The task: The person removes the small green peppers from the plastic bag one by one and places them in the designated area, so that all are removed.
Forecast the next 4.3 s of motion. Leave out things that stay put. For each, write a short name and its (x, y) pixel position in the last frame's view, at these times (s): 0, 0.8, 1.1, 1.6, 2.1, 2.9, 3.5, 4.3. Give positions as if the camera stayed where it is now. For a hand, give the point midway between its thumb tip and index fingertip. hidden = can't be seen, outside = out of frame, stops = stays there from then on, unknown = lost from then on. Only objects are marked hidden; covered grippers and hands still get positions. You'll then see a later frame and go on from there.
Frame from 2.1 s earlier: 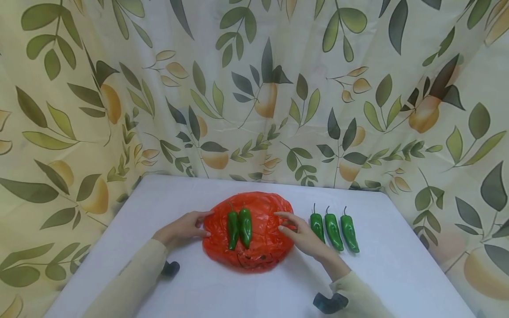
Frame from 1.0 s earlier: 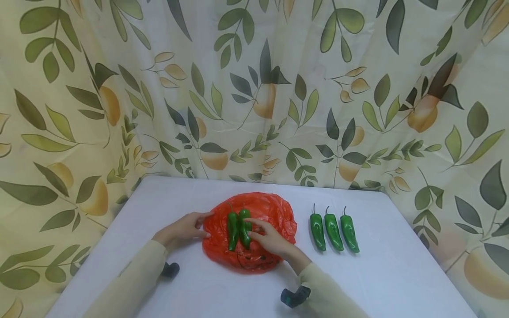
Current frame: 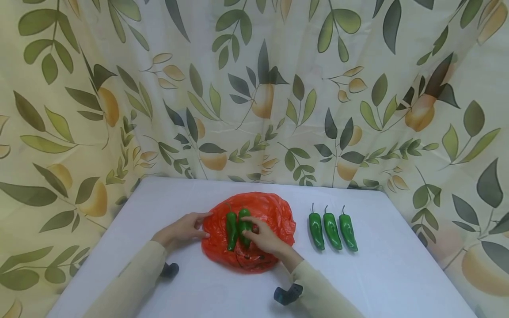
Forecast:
small green pepper: (245, 227) (259, 218) (260, 219) (269, 210) (274, 209) (293, 211) (298, 213) (312, 220)
right hand: (250, 224) (263, 220) (267, 221) (276, 206) (283, 205) (308, 202) (308, 206) (321, 211)

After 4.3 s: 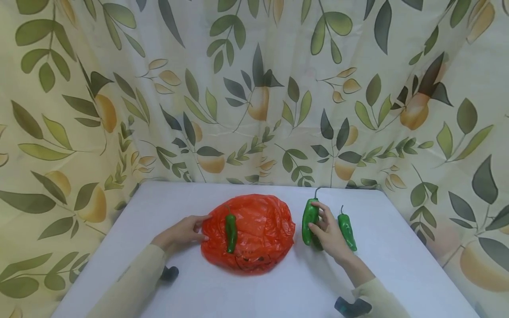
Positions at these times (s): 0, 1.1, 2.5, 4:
small green pepper: (309, 221) (344, 220) (367, 229) (365, 234)
right hand: (319, 212) (352, 209) (372, 218) (371, 223)

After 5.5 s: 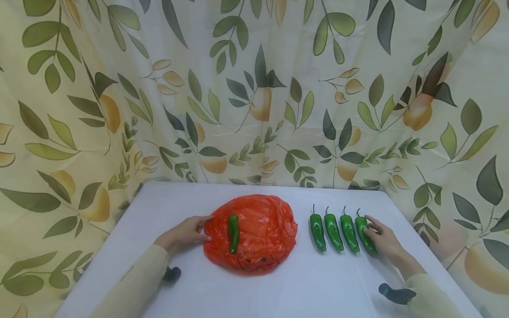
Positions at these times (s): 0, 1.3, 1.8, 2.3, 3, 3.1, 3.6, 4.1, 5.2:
small green pepper: (234, 233) (234, 233) (234, 233) (234, 233) (234, 233) (233, 232) (234, 230) (243, 221) (261, 220)
right hand: (374, 220) (343, 211) (308, 218) (274, 228) (242, 239) (240, 240) (242, 237) (252, 223) (267, 215)

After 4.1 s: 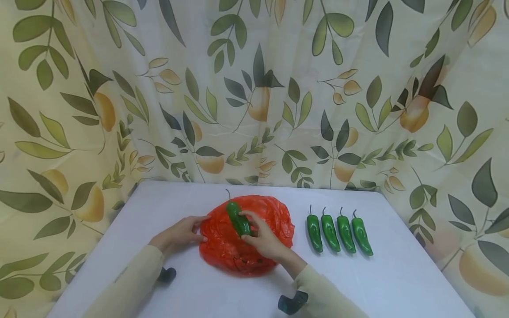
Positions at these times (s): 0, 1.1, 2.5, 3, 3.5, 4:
small green pepper: (239, 222) (258, 220) (280, 227) (292, 224) (303, 223) (318, 223)
right hand: (249, 224) (264, 216) (287, 219) (299, 215) (309, 214) (324, 212)

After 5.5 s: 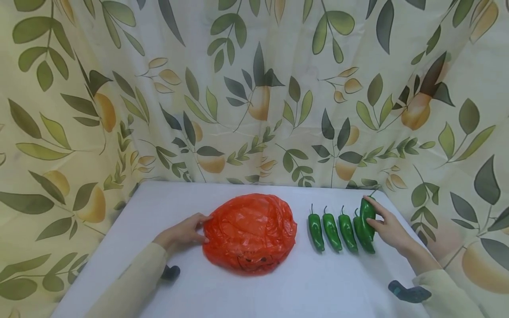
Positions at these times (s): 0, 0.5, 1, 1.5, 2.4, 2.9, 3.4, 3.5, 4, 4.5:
small green pepper: (367, 220) (376, 225) (382, 232) (380, 236) stops
right hand: (374, 206) (384, 214) (390, 221) (387, 224) (387, 225) (387, 225) (387, 225) (387, 225) stops

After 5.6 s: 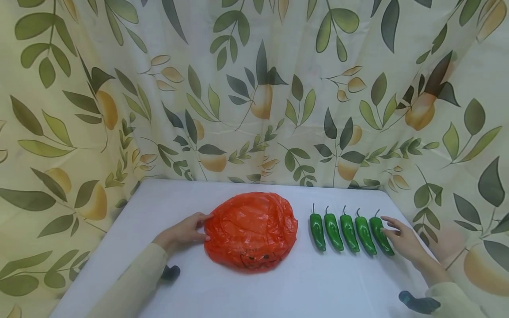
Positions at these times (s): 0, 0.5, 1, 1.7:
right hand: (391, 221) (377, 219) (362, 219) (350, 220)

